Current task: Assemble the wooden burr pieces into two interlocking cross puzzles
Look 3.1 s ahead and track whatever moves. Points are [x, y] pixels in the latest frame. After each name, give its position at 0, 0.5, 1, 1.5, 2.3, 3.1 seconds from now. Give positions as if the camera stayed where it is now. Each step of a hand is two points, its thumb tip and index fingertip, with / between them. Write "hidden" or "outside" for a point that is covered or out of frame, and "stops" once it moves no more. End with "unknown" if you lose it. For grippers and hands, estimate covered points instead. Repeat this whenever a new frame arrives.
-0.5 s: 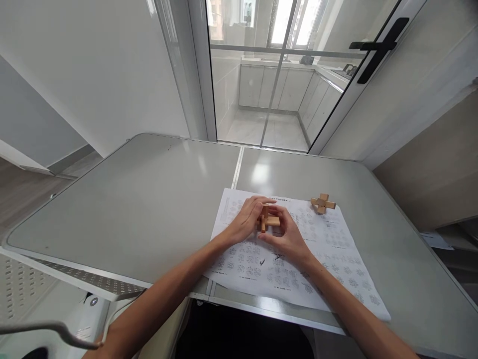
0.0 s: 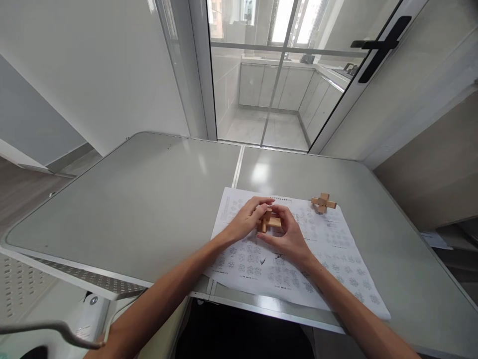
wooden cross burr puzzle: [267, 220] [269, 216] [296, 224] [335, 223] [335, 229] [335, 229]
left hand: [267, 205]/[276, 202] [261, 197]/[268, 199] [252, 192]/[260, 194] [252, 194]/[254, 190] [241, 244]/[239, 211] [216, 252]/[213, 230]
right hand: [258, 235]/[268, 209] [260, 230]/[271, 206] [288, 238]/[301, 215] [326, 232]/[343, 218] [326, 281]/[321, 254] [311, 284]/[302, 258]

